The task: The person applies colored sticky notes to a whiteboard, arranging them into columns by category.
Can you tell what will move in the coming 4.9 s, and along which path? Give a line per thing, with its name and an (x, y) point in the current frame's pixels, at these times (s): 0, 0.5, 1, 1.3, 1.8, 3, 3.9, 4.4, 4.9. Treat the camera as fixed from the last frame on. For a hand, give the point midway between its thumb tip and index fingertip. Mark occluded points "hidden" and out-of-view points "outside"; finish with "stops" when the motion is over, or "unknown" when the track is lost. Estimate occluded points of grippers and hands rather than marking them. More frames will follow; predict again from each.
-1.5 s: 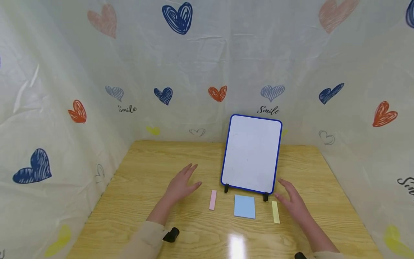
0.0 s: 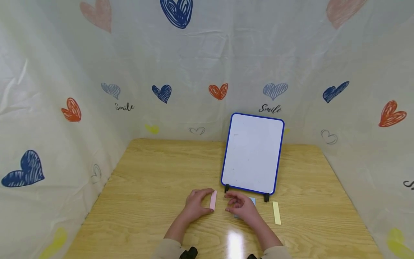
pink sticky note pad: (213, 200) (217, 203) (217, 206) (218, 207) (220, 207) (219, 211) (221, 211) stops
pink sticky note strip: hidden hidden hidden hidden hidden (221, 206) (221, 199) (223, 197) (226, 194)
left hand: (211, 202) (216, 205) (217, 205) (217, 205) (220, 204) (221, 204) stops
right hand: (225, 203) (225, 203) (223, 205) (223, 205) (223, 207) (219, 212) (221, 210) (223, 207) (225, 205)

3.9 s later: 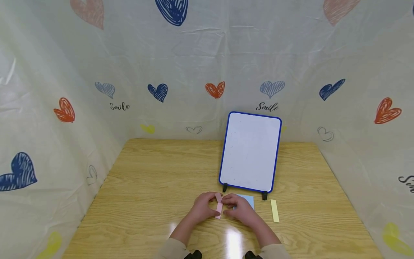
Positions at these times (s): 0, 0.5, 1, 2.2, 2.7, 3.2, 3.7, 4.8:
pink sticky note strip: (219, 199) (222, 197) (224, 193) (227, 191) (227, 194) (229, 187) (229, 172) (233, 148)
left hand: (219, 207) (220, 206) (221, 206) (221, 205) (222, 192) (226, 182) (228, 169) (232, 144)
right hand: (219, 209) (221, 206) (223, 204) (226, 203) (229, 200) (231, 188) (231, 172) (234, 143)

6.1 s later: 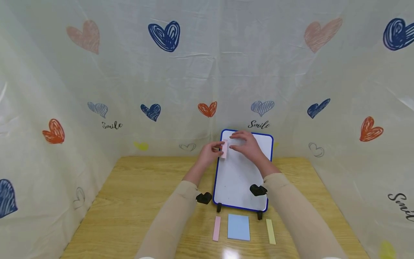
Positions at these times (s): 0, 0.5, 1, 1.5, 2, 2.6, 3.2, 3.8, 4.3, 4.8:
left hand: (223, 148) (223, 145) (223, 143) (223, 143) (220, 144) (217, 154) (215, 164) (215, 180) (216, 197) (214, 211)

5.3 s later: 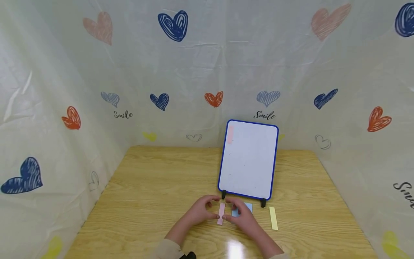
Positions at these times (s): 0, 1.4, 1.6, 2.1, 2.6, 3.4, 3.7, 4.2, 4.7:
pink sticky note strip: hidden hidden hidden (221, 212) (222, 207) (226, 204) stops

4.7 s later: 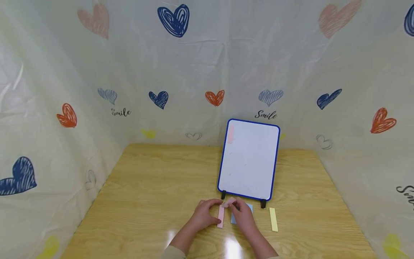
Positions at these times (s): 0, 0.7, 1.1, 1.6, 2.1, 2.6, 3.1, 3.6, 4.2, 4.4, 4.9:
pink sticky note strip: (228, 203) (224, 196) (225, 188) (229, 183) (230, 175) (228, 165) (227, 159) stops
left hand: (220, 213) (222, 196) (223, 187) (228, 173) (228, 164) (227, 160) (226, 157) stops
right hand: (227, 206) (226, 199) (226, 196) (230, 182) (229, 168) (229, 157) (229, 154) (230, 158) (228, 161) stops

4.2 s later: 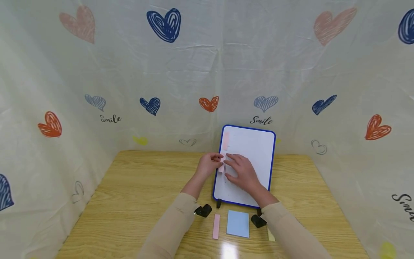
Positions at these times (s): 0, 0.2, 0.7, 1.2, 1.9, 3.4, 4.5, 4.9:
left hand: (222, 162) (221, 161) (220, 161) (221, 162) (220, 161) (216, 170) (216, 201) (215, 214)

